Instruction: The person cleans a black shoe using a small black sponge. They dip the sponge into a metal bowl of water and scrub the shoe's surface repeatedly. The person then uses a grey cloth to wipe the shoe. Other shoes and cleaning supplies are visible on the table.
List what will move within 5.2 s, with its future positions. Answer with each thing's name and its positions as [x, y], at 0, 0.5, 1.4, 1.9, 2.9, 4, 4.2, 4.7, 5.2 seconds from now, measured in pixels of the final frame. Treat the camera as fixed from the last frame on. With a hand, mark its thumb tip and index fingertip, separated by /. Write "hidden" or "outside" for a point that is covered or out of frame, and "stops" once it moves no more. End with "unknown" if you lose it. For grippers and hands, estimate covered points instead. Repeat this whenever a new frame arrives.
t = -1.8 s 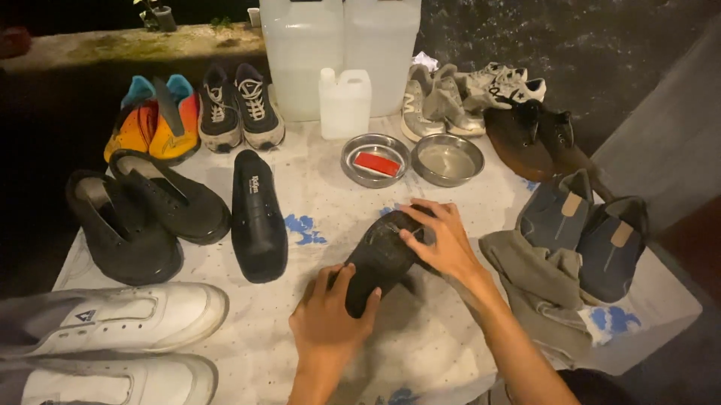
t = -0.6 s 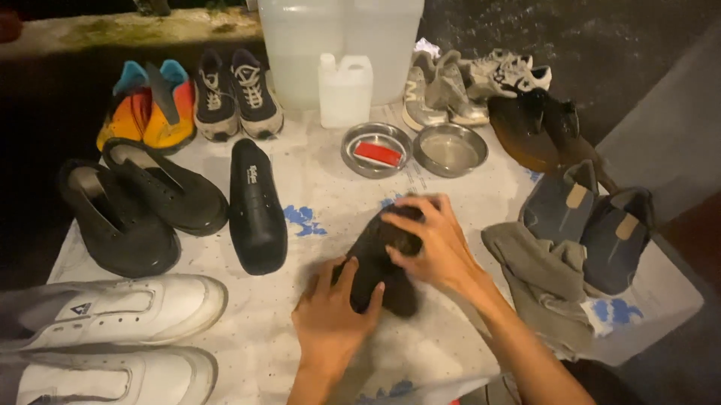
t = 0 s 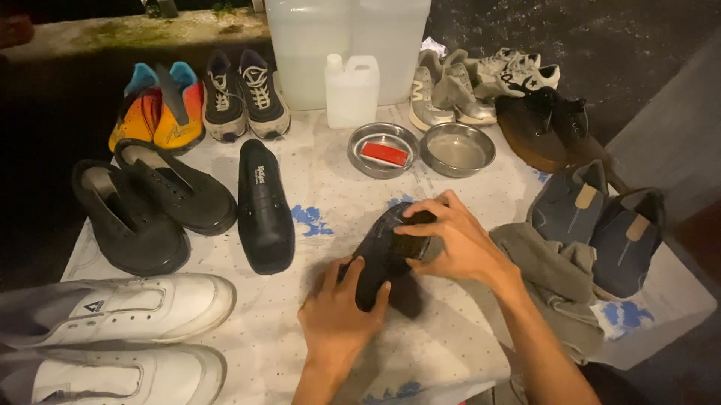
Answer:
small black sponge: [418, 234] [427, 244] [404, 215] [439, 250] [439, 224] [409, 216] [408, 212] [417, 208] [415, 209]
right hand: [409, 265]/[394, 234] [413, 272]/[404, 239] [384, 242]/[379, 215] [427, 278]/[418, 237] [424, 232]/[424, 206] [393, 227]/[386, 203] [397, 217]/[394, 195] [406, 206]/[405, 192] [407, 210]/[401, 194]

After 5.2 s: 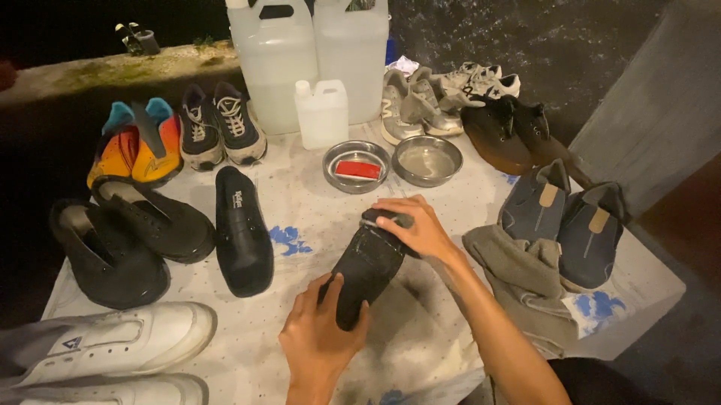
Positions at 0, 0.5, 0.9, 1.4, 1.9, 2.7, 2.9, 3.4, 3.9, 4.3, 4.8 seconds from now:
small black sponge: [386, 220] [401, 222] [402, 227] [407, 229] [409, 227] [406, 221] [400, 218] [398, 215] [385, 224] [390, 217] [383, 227]
right hand: [378, 221]/[372, 207] [388, 225]/[383, 205] [390, 237]/[381, 215] [391, 241]/[384, 222] [399, 230]/[396, 210] [397, 222]/[396, 205] [391, 222]/[392, 203] [388, 220]/[387, 203] [373, 226]/[372, 212] [376, 219]/[382, 203] [366, 231]/[364, 212]

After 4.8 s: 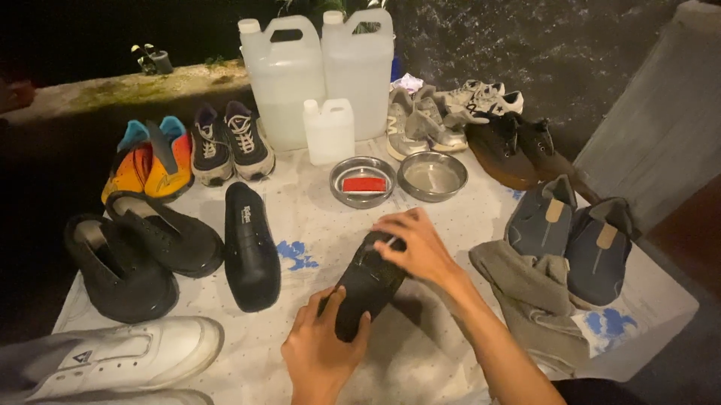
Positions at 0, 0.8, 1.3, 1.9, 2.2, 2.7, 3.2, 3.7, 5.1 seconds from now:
small black sponge: [389, 243] [403, 235] [414, 239] [414, 238] [412, 237] [415, 230] [421, 235] [420, 238] [420, 255]
right hand: [373, 246]/[371, 227] [392, 234]/[391, 221] [403, 242]/[400, 227] [404, 240]/[403, 224] [403, 239]/[400, 224] [408, 232]/[406, 211] [413, 236]/[412, 223] [412, 239]/[411, 227] [396, 274]/[395, 256]

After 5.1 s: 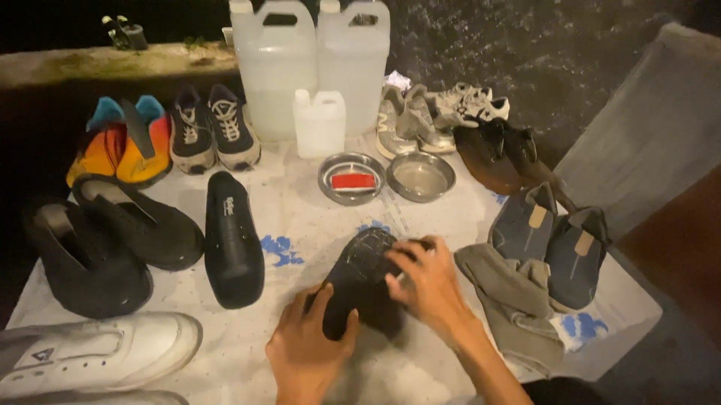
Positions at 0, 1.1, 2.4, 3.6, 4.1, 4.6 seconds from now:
small black sponge: [410, 255] [414, 258] [407, 250] [401, 240] [395, 241] [402, 233]
right hand: [386, 274]/[385, 255] [390, 283]/[387, 253] [397, 271]/[392, 248] [383, 248]/[383, 229] [382, 244]/[380, 228] [394, 232]/[394, 221]

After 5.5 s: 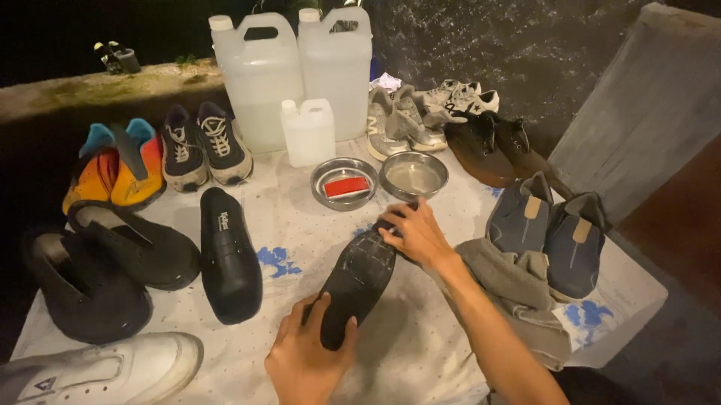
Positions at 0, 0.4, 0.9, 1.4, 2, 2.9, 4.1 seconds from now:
small black sponge: [393, 223] [388, 232] [405, 237] [404, 244] [402, 248] [405, 245] [396, 267]
right hand: [379, 231]/[382, 217] [378, 231]/[373, 223] [398, 237]/[390, 231] [396, 242]/[390, 236] [394, 263]/[384, 249] [401, 254]/[391, 239] [380, 294]/[374, 272]

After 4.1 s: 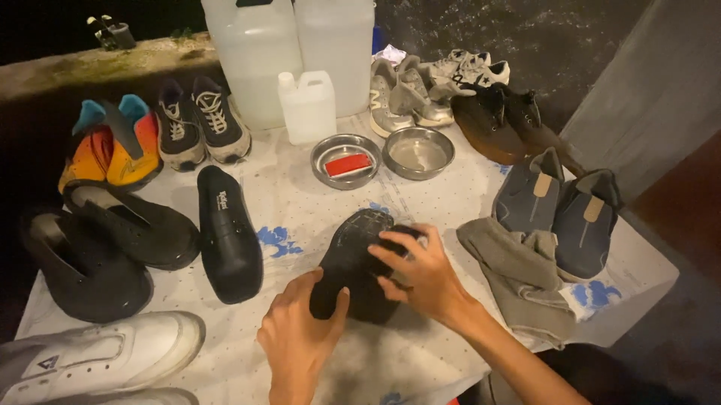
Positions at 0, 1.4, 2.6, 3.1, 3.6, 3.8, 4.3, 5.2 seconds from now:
small black sponge: [398, 246] [365, 223] [379, 214] [388, 222] [395, 223] [389, 233] [386, 178] [328, 154]
left hand: [344, 290]/[319, 273] [358, 302]/[335, 282] [357, 302]/[336, 281] [357, 304]/[334, 281] [357, 304]/[336, 284] [357, 303]/[336, 283] [356, 305]/[332, 279] [365, 311]/[339, 284]
right hand: [381, 274]/[375, 252] [348, 254]/[337, 228] [369, 229]/[367, 202] [382, 235]/[375, 211] [390, 235]/[380, 217] [388, 246]/[375, 225] [375, 192]/[375, 167] [323, 162]/[330, 149]

